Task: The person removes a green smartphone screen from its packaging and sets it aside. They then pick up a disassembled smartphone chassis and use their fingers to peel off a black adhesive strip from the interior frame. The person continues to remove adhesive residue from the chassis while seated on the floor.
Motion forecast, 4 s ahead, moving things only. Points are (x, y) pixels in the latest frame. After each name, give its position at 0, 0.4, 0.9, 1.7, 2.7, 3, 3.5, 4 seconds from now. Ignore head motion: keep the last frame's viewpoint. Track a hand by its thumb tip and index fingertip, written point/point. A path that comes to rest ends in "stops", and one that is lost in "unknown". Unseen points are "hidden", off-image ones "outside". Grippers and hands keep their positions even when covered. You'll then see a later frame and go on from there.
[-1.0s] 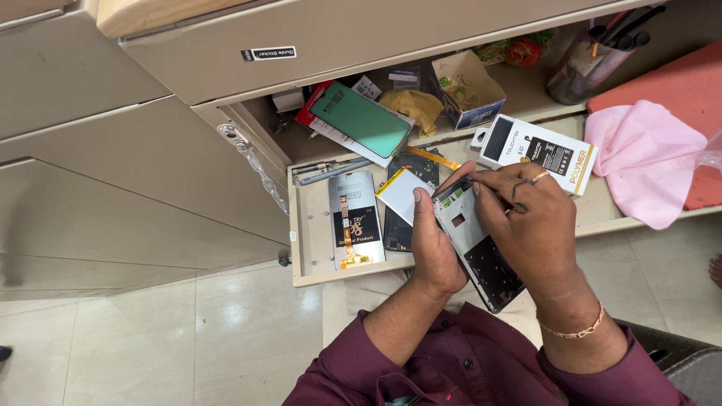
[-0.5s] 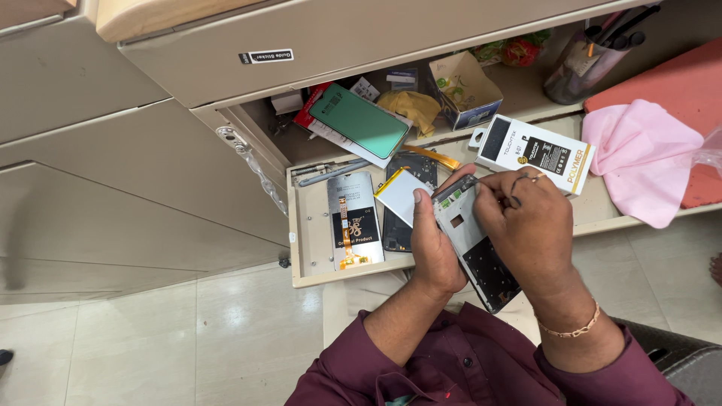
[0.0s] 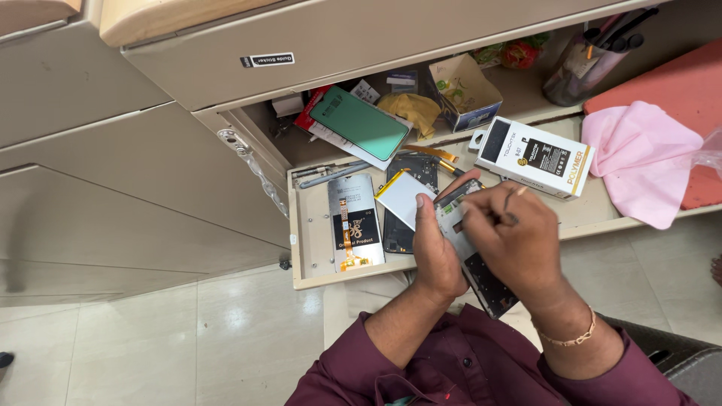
disassembled smartphone chassis: (477, 250) (475, 250) (480, 249) (463, 202) (472, 255) stops
black adhesive strip: (507, 211) (507, 202) (526, 182) (473, 227) (516, 221) (531, 219) (500, 216) (499, 212)
left hand: (416, 195)/(475, 173) (415, 194)/(475, 174) (415, 196)/(473, 174) (397, 201)/(470, 170) (423, 182)/(492, 181) (425, 183)/(491, 178) (428, 185)/(490, 170) (430, 185)/(490, 179)
right hand: (469, 204)/(478, 208) (468, 201)/(475, 203) (485, 188)/(491, 191) (440, 224)/(447, 222) (469, 234)/(464, 232) (483, 214)/(473, 195) (463, 205)/(464, 195) (460, 211)/(455, 204)

